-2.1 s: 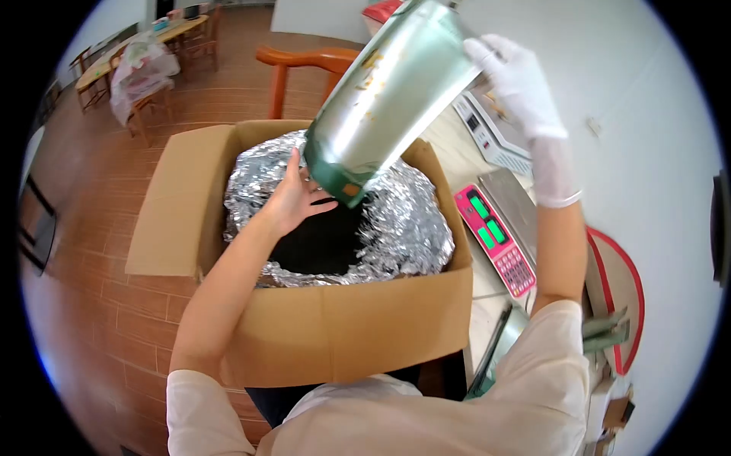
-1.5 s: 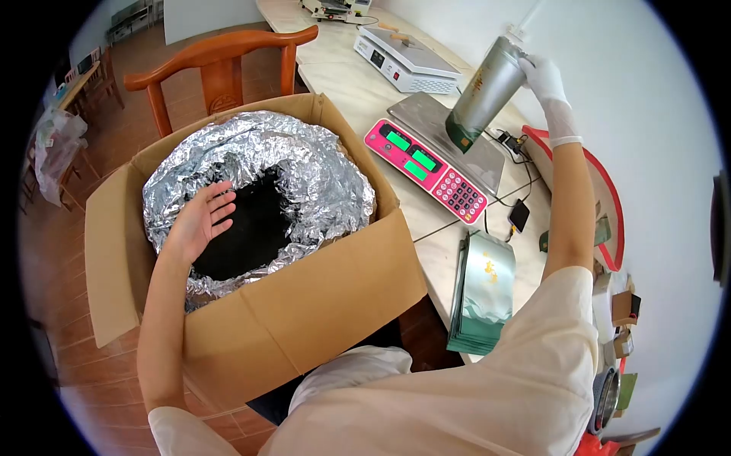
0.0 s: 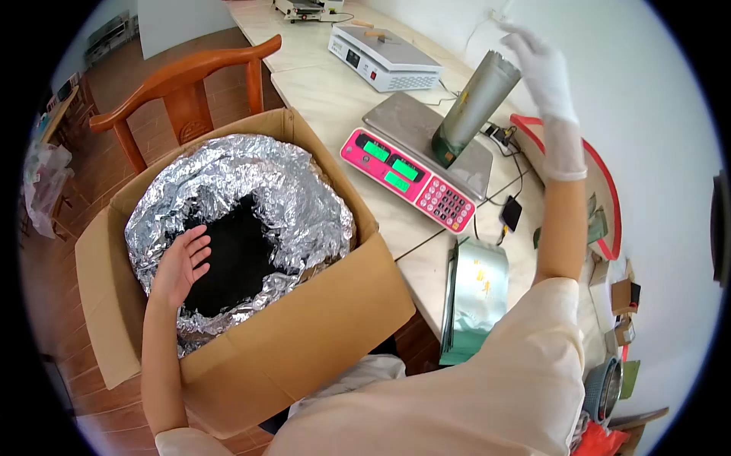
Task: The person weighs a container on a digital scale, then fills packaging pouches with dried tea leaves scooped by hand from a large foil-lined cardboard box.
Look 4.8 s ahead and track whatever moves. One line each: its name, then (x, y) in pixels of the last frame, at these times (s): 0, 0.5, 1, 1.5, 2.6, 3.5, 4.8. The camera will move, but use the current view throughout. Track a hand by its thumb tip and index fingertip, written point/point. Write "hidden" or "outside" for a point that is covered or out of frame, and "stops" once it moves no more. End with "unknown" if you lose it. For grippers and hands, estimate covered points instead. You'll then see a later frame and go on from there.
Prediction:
left hand: (187, 232)/(204, 229) (184, 233)/(199, 229) (178, 230)/(192, 228) (176, 229)/(189, 227) (167, 226)/(180, 219) (162, 228)/(173, 219) (144, 239)/(153, 232)
right hand: (510, 40)/(500, 31) (503, 51)/(501, 53) (492, 75)/(491, 80) (491, 76)/(491, 79) (347, 90)/(328, 80) (497, 19)/(497, 24) (485, 70)/(485, 76)

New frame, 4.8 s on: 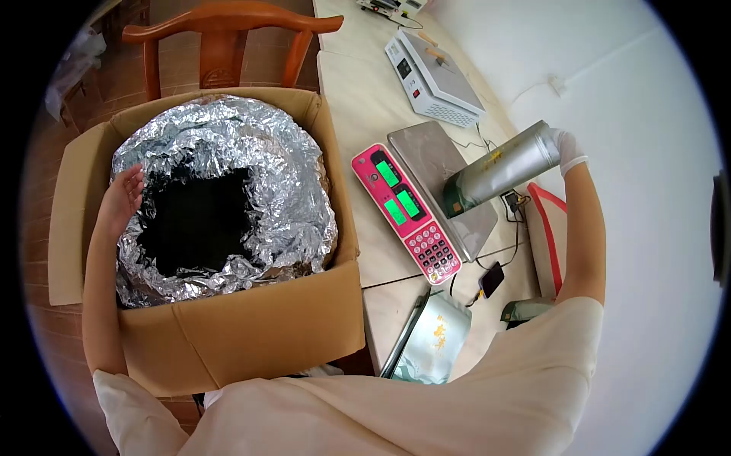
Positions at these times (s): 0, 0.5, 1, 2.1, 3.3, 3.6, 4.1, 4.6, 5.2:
silver-green tea pouch: (500, 169) (500, 169) (500, 169) (495, 171) (170, 183) (164, 170) (203, 221) (197, 228) (199, 230)
left hand: (129, 171)/(139, 167) (130, 169)/(141, 165) (132, 163)/(144, 158) (139, 165)/(155, 160) (100, 164)/(116, 145) (99, 163)/(111, 154) (168, 208)/(161, 178) (165, 210)/(158, 206) (165, 215)/(155, 208)
right hand: (528, 137)/(525, 142) (555, 141)/(548, 132) (551, 109)/(544, 92) (539, 116)/(550, 113) (170, 126)/(173, 120) (170, 189)/(158, 155) (174, 194)/(181, 187) (180, 206)/(187, 199) (184, 210)/(195, 204)

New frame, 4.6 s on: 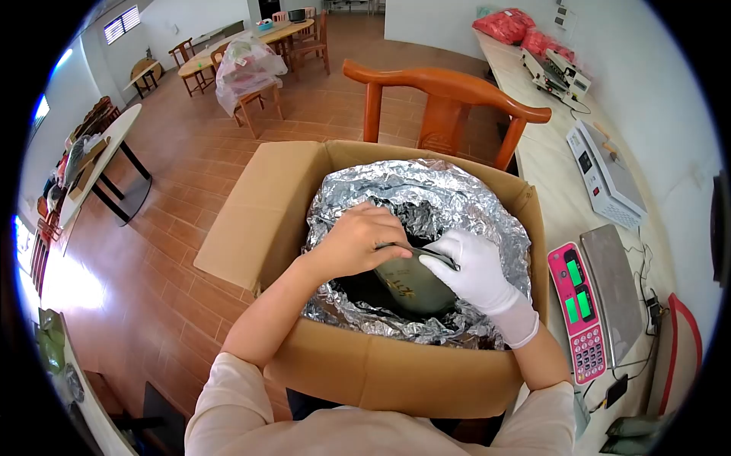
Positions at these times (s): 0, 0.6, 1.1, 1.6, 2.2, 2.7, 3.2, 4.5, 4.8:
silver-green tea pouch: (411, 278) (414, 281) (415, 290) (419, 279) (426, 270) (418, 267) (415, 272) (412, 289) (408, 278)
left hand: (408, 257)/(401, 251) (407, 260)/(398, 251) (412, 267)/(407, 261) (406, 262)/(397, 253) (418, 252)/(415, 222) (402, 237)/(390, 230) (412, 251)/(412, 244) (408, 264)/(404, 261) (402, 253)/(398, 250)
right hand: (428, 259)/(434, 255) (435, 265)/(445, 263) (430, 274)/(441, 272) (439, 263)/(449, 269) (451, 256)/(456, 254) (460, 248)/(464, 245) (449, 256)/(458, 231) (432, 276)/(444, 276) (434, 269)/(448, 269)

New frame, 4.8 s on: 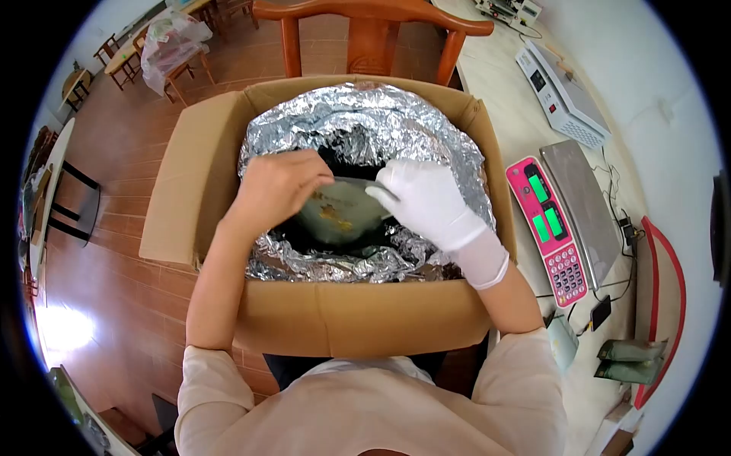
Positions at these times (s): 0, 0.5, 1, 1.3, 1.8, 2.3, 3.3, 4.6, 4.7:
silver-green tea pouch: (340, 211) (340, 210) (351, 215) (354, 191) (618, 175) (627, 421) (623, 389) stops
silver-green tea pouch: (563, 342) (563, 342) (563, 342) (563, 342) (563, 342) (563, 342) (563, 342) (490, 263) (440, 213)
left hand: (329, 183)/(324, 181) (324, 178)/(321, 175) (335, 186)/(331, 183) (289, 144)/(284, 139) (289, 140)/(297, 142) (307, 150)/(309, 156) (478, 291)/(460, 284) (371, 214)/(388, 137) (341, 201)/(361, 158)
right hand: (370, 196)/(388, 193) (377, 196)/(390, 189) (371, 195)/(391, 196) (408, 160)/(416, 164) (705, 242)/(692, 232) unknown

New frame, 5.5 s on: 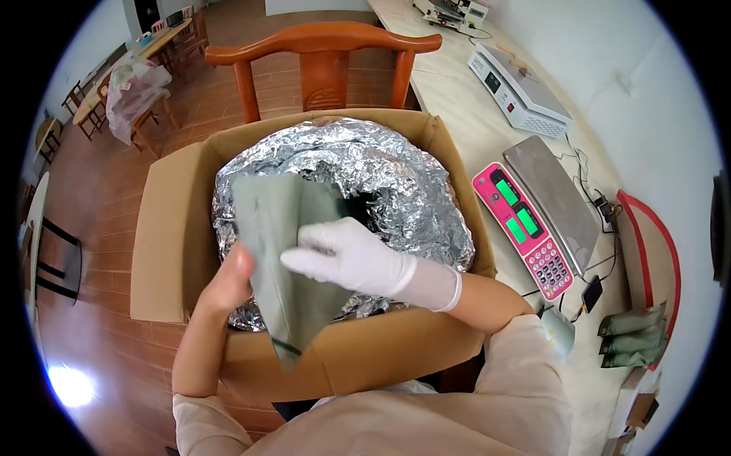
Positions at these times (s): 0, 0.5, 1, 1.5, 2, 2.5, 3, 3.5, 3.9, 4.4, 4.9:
silver-green tea pouch: (291, 256) (310, 252) (324, 237) (322, 230) (332, 218) (323, 210) (322, 166) (340, 159) (349, 165) (339, 172) (336, 178)
left hand: (240, 245)/(283, 224) (265, 235)/(296, 221) (291, 242)/(298, 250) (291, 251)/(295, 265) (307, 250)/(302, 268) (292, 232)/(294, 191) (308, 263)/(281, 236) (327, 252)/(287, 187) outside/(290, 449) outside outside
right hand: (286, 256)/(312, 267) (296, 232)/(310, 257) (291, 255)/(317, 260) (292, 272)/(312, 269) (309, 259)/(322, 262) (311, 262)/(327, 264) (364, 259)/(365, 229) (391, 243)/(389, 215) (386, 246)/(380, 219) (376, 253)/(369, 230) (376, 254)/(367, 233)

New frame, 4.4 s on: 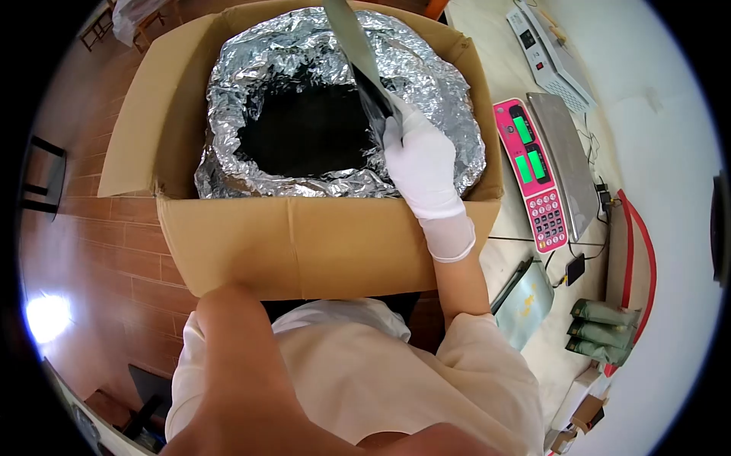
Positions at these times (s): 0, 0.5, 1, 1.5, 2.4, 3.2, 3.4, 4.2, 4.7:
silver-green tea pouch: (358, 57) (354, 62) (353, 63) (396, 54) (314, 27) (526, 94) (536, 92) (611, 64) (568, 36)
left hand: outside outside outside (387, 254)/(285, 106) (274, 79)/(278, 23) (477, 274)/(530, 252) (488, 274)/(541, 252) (478, 154)/(484, 138) (450, 107)/(482, 49)
right hand: (389, 125)/(387, 98) (388, 125)/(385, 98) (387, 127)/(384, 101) (411, 124)/(410, 90) (359, 173)/(365, 106) (489, 189)/(481, 171) (485, 208)/(477, 189) (488, 20)/(480, 8) (460, 19)/(455, 10)

